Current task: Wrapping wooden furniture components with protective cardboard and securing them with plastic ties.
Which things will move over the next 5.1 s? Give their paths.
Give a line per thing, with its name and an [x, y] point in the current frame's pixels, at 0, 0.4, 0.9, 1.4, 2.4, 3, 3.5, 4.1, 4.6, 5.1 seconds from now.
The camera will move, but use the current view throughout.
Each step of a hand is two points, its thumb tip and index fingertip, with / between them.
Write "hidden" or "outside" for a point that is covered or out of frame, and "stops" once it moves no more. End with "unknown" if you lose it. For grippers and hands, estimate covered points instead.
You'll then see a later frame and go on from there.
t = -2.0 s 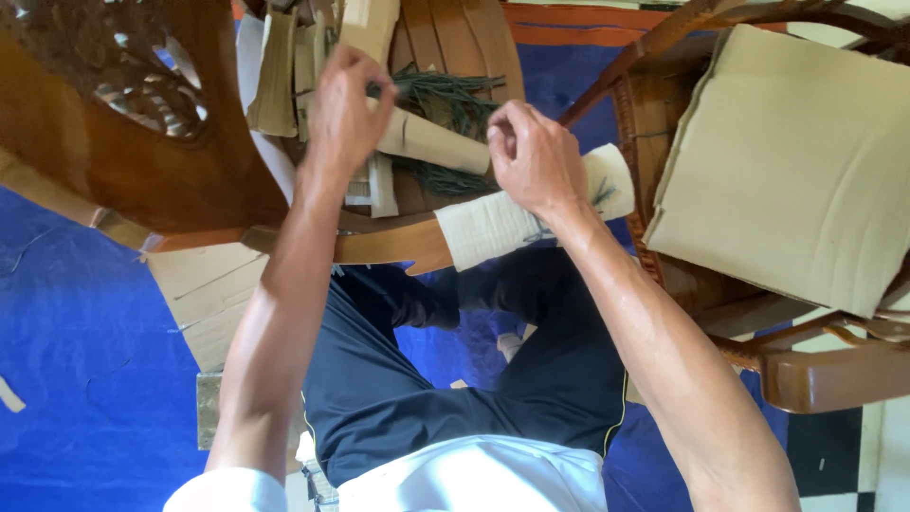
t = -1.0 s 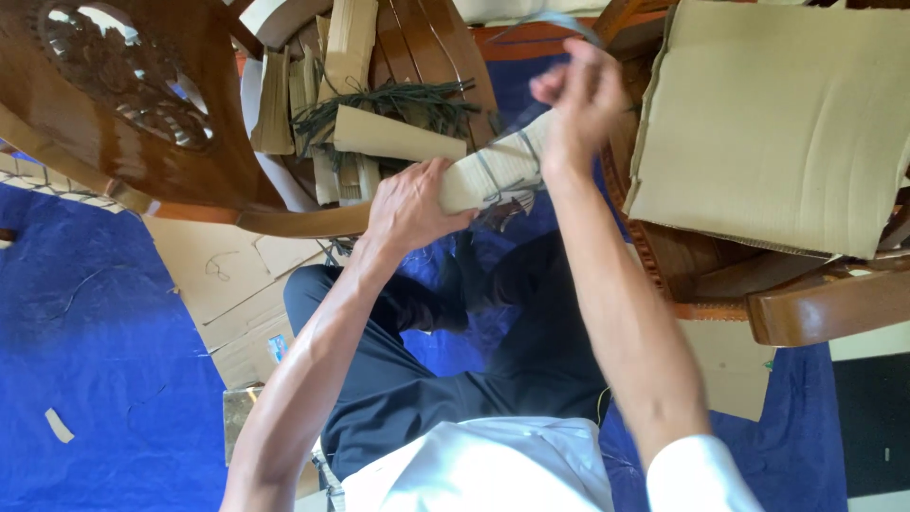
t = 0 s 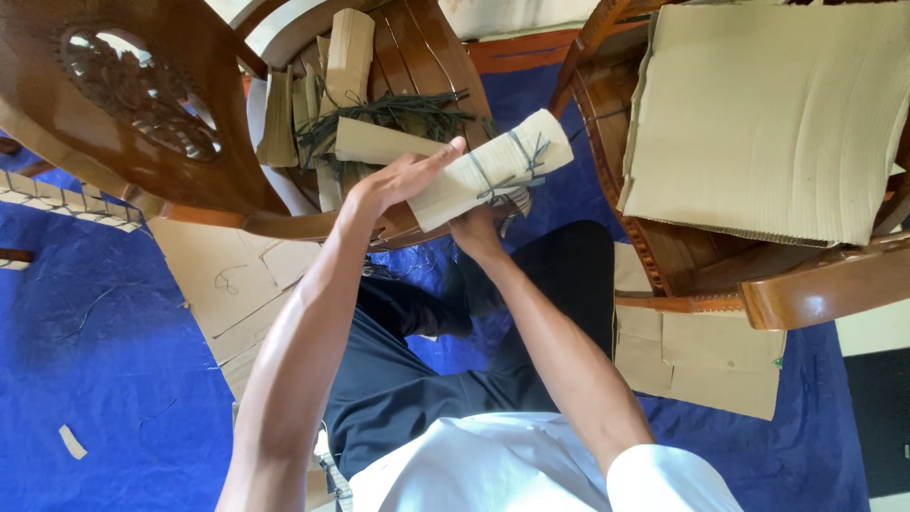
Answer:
single dark green plastic tie: hidden hidden [440, 122] [466, 177] [475, 196] [477, 196] [470, 190] [465, 194] [471, 185] [462, 180]
left hand: [459, 148]/[446, 163] [452, 148]/[442, 156] [451, 147]/[436, 133] [458, 186]/[464, 176] [466, 188]/[477, 171] [475, 185]/[458, 189] [462, 176]/[455, 171] [446, 169]/[436, 171] [475, 216]/[470, 203] [466, 203]/[464, 188]
right hand: [447, 204]/[451, 179] [453, 202]/[451, 187] [475, 220]/[469, 221] [485, 209]/[490, 201] [471, 205]/[465, 197] [471, 204]/[481, 200] [480, 212]/[489, 212] [484, 224]/[486, 226] [479, 191]/[481, 192] [478, 196]/[478, 196]

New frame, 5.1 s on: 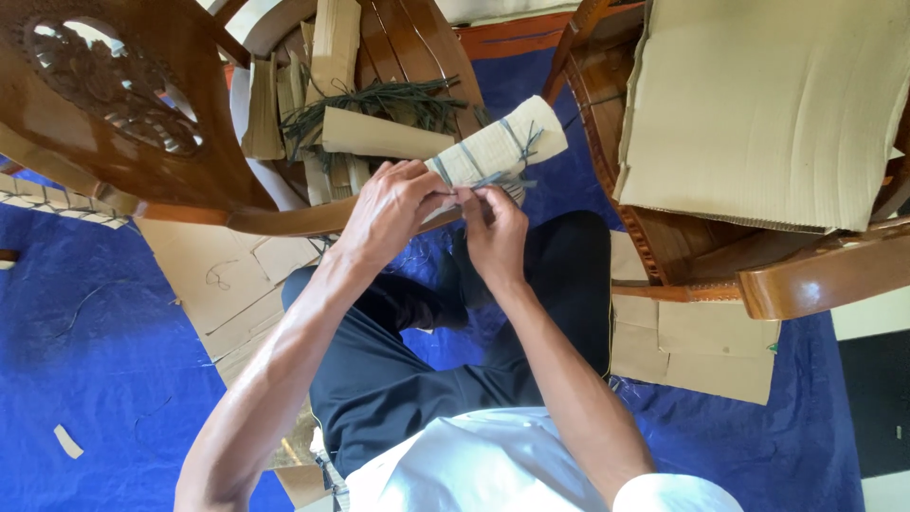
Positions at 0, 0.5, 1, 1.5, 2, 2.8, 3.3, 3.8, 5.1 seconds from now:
bundle of dark green plastic ties: [364, 98] [364, 98] [364, 98] [364, 98] [364, 98] [364, 98] [364, 98] [366, 100] [352, 27]
single dark green plastic tie: [446, 178] [454, 196] [463, 191] stops
left hand: [450, 202]/[448, 186] [449, 187]/[460, 168] [454, 196]/[451, 173] [457, 185]/[464, 164] [454, 186]/[445, 157] [339, 118]/[325, 98] [351, 128]/[336, 121] [358, 105]/[363, 89] [354, 52]/[357, 27]
right hand: [463, 193]/[463, 193] [461, 202]/[460, 201] [466, 201]/[470, 192] [469, 193]/[475, 194] [468, 207]/[475, 208] [446, 66]/[451, 75] [447, 84]/[457, 99] [445, 80]/[456, 96] [465, 47]/[485, 24]

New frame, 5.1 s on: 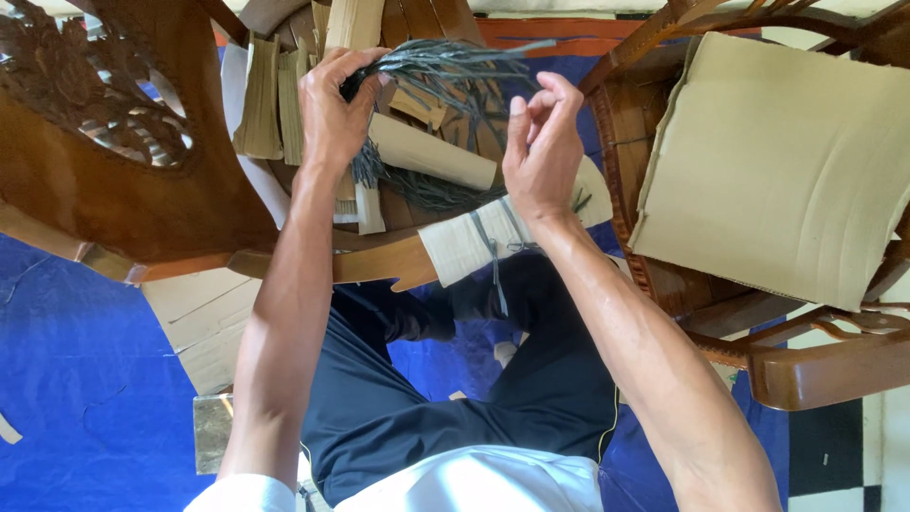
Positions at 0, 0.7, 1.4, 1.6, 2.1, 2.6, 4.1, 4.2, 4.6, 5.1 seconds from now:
bundle of dark green plastic ties: [391, 65] [400, 79] [319, 65] [310, 63] [332, 132] stops
single dark green plastic tie: hidden [527, 88] [494, 74] [562, 68] [499, 103] [540, 329] [433, 183] [424, 169] [454, 235] [463, 251]
left hand: [381, 76]/[389, 49] [395, 92]/[401, 66] [311, 79]/[303, 65] [302, 85]/[277, 64] [501, 105]/[525, 107] [523, 347]/[518, 338] [437, 202]/[438, 183] [435, 197]/[432, 162] [443, 231]/[451, 189] [464, 272]/[472, 258]
right hand: [516, 99]/[541, 76] [512, 99]/[515, 108] [595, 91]/[581, 103] [592, 92]/[578, 101] [510, 159]/[505, 162] [582, 304]/[549, 287] [451, 240]/[449, 233] [450, 251]/[446, 247] [464, 304]/[456, 303] [491, 261]/[483, 261]

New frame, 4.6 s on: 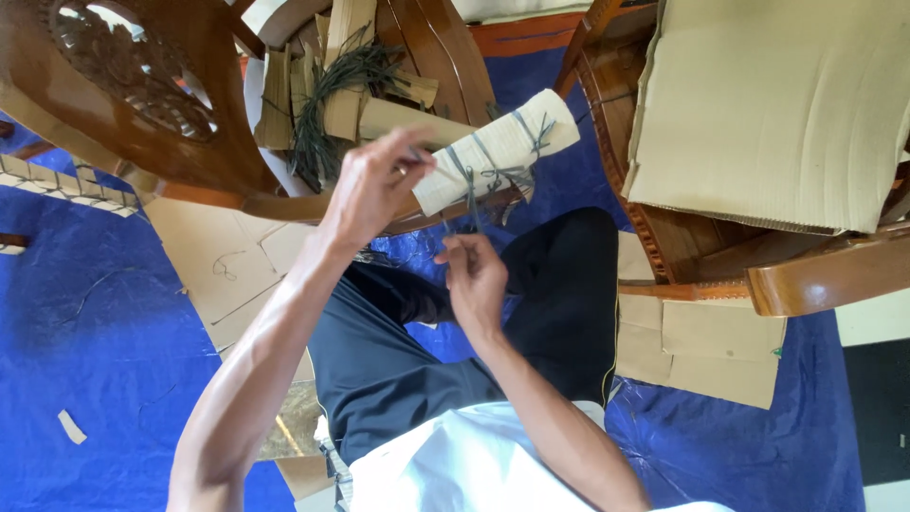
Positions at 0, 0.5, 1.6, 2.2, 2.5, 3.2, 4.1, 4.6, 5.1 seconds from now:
single dark green plastic tie: [434, 171] [439, 176] [433, 178] [433, 184] [435, 191] [445, 192] [444, 189] [430, 191] [436, 193]
left hand: [422, 163]/[424, 121] [442, 198]/[449, 184] [426, 182]/[425, 172] [420, 209]/[419, 190] [432, 216]/[430, 208] [441, 205]/[435, 196] [449, 241]/[450, 234] [446, 239]/[446, 233] [437, 228]/[435, 222]
right hand: [452, 241]/[445, 243] [464, 181]/[458, 184] [438, 208]/[435, 201] [435, 201]/[447, 200] [447, 214]/[444, 208] [448, 214]/[446, 204] [435, 157]/[447, 163] [439, 200]/[443, 191] [443, 203]/[440, 195]

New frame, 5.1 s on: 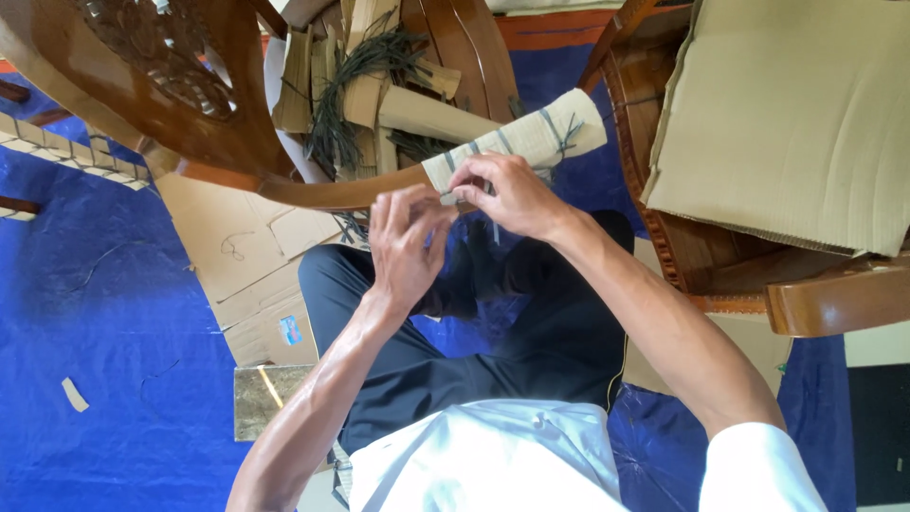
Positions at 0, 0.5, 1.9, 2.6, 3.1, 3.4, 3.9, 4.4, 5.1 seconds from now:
bundle of dark green plastic ties: [341, 78] [341, 78] [341, 78] [341, 78] [363, 61] outside outside outside outside
left hand: [450, 221]/[449, 214] [436, 198]/[449, 168] [451, 209]/[449, 195] [358, 92]/[367, 69] [359, 110]/[344, 93] [400, 40]/[394, 40] [403, 40]/[409, 31] [400, 40]/[407, 34] [383, 27]/[396, 28]
right hand: [457, 196]/[455, 187] [458, 203]/[460, 198] [469, 207]/[468, 201] [509, 73]/[511, 87] [492, 94]/[502, 104] [494, 82]/[500, 86] [503, 70]/[514, 73] [491, 84]/[499, 64] [484, 87]/[502, 83]

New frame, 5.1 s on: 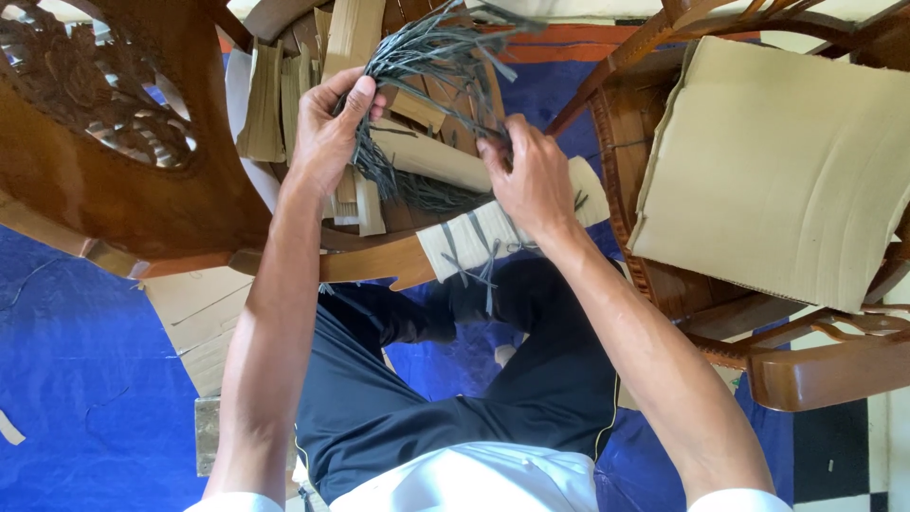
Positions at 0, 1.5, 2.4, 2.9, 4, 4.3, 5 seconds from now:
bundle of dark green plastic ties: [377, 71] [328, 64] [330, 91] stops
single dark green plastic tie: [452, 114] [454, 97] [538, 77] [443, 224] [537, 326] [525, 320] [519, 313]
left hand: [373, 80]/[385, 74] [337, 79]/[326, 71] [360, 119]/[349, 101] [445, 248]/[479, 228] [537, 231]/[518, 163] [533, 227]/[519, 163] [582, 212]/[555, 158]
right hand: [482, 143]/[501, 137] [545, 106]/[529, 126] [570, 104]/[546, 122] [479, 287]/[473, 288] [556, 292]/[547, 289] [535, 284]/[527, 284] [522, 280]/[513, 282]

